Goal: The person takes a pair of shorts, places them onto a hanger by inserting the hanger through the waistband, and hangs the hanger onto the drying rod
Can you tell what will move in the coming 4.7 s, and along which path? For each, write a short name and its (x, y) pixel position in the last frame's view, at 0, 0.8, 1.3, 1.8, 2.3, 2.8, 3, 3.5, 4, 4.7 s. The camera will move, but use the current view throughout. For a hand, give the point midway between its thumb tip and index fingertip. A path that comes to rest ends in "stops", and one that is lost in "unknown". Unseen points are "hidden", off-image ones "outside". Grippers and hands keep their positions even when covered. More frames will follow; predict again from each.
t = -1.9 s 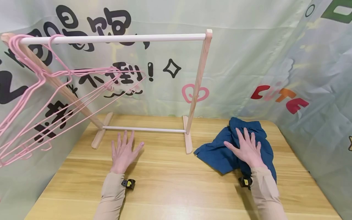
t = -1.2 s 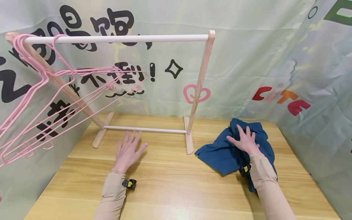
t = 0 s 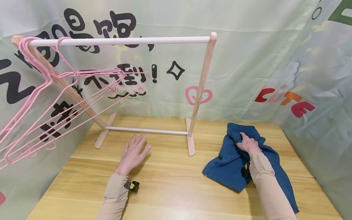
dark blue drawstring shorts: (241, 158) (243, 160) (243, 153) (245, 135) (238, 132) (217, 159) (209, 162) (208, 164) stops
right hand: (243, 139) (256, 135) (266, 122) (276, 109) (266, 108) (223, 131) (215, 140) (205, 146) (206, 148) (212, 149)

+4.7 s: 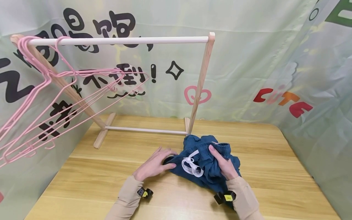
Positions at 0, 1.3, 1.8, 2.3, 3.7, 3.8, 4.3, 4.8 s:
dark blue drawstring shorts: (206, 165) (197, 160) (192, 157) (192, 158) (192, 114) (190, 117) (185, 138) (184, 147)
left hand: (180, 161) (157, 134) (154, 127) (155, 128) (139, 78) (139, 79) (147, 107) (152, 125)
right hand: (211, 148) (225, 133) (229, 136) (228, 141) (255, 82) (252, 85) (236, 115) (230, 128)

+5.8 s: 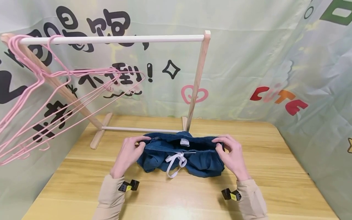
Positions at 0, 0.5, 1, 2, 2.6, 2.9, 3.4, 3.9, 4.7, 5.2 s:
pink wire hanger: (70, 79) (70, 79) (70, 79) (70, 79) (72, 79) (75, 80) (80, 78) (73, 78) (118, 110) (134, 116)
left hand: (149, 141) (149, 145) (148, 145) (63, 101) (56, 100) (59, 102) (63, 101) (58, 103) (97, 122) (112, 125)

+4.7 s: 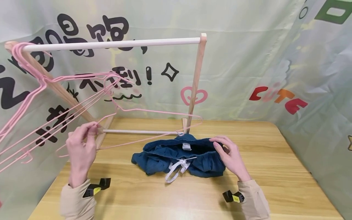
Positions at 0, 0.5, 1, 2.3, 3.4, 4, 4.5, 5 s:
pink wire hanger: (118, 112) (134, 118) (139, 122) (161, 131) (183, 137) (196, 143) (200, 145) (199, 146)
left hand: (98, 125) (113, 128) (117, 130) (137, 133) (158, 139) (171, 144) (176, 147) (176, 147)
right hand: (215, 142) (217, 141) (216, 143) (219, 140) (220, 139) (214, 141) (211, 142) (207, 144)

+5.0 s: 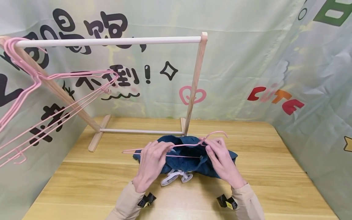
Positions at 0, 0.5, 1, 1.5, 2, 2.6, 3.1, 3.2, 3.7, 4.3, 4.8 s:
pink wire hanger: (198, 145) (200, 148) (207, 145) (217, 140) (222, 140) (229, 138) (234, 138) (233, 138) (235, 137) (235, 136) (230, 138)
left hand: (175, 147) (177, 149) (183, 155) (190, 167) (180, 164) (170, 157) (166, 154) (165, 155) (159, 146) (152, 145) (145, 144)
right hand: (206, 144) (204, 150) (213, 146) (225, 141) (230, 140) (236, 138) (242, 138) (242, 138) (243, 138) (244, 138) (237, 140)

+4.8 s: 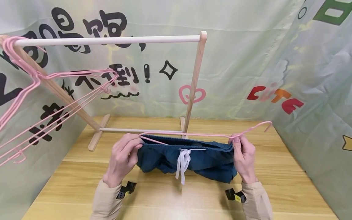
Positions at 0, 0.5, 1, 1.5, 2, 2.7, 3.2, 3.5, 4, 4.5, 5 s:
dark blue drawstring shorts: (187, 159) (187, 159) (188, 162) (189, 165) (189, 168) (193, 169) (194, 171) (191, 171) (190, 169) (197, 158) (194, 164)
pink wire hanger: (229, 137) (229, 138) (228, 139) (229, 139) (225, 141) (217, 145) (212, 146) (208, 148) (209, 146) (220, 141) (215, 140)
left hand: (145, 143) (142, 142) (148, 144) (151, 148) (153, 157) (158, 153) (165, 147) (165, 147) (174, 155) (165, 136) (158, 139)
right hand: (237, 139) (235, 139) (235, 140) (235, 139) (231, 140) (222, 144) (217, 147) (213, 148) (213, 146) (226, 143) (224, 139)

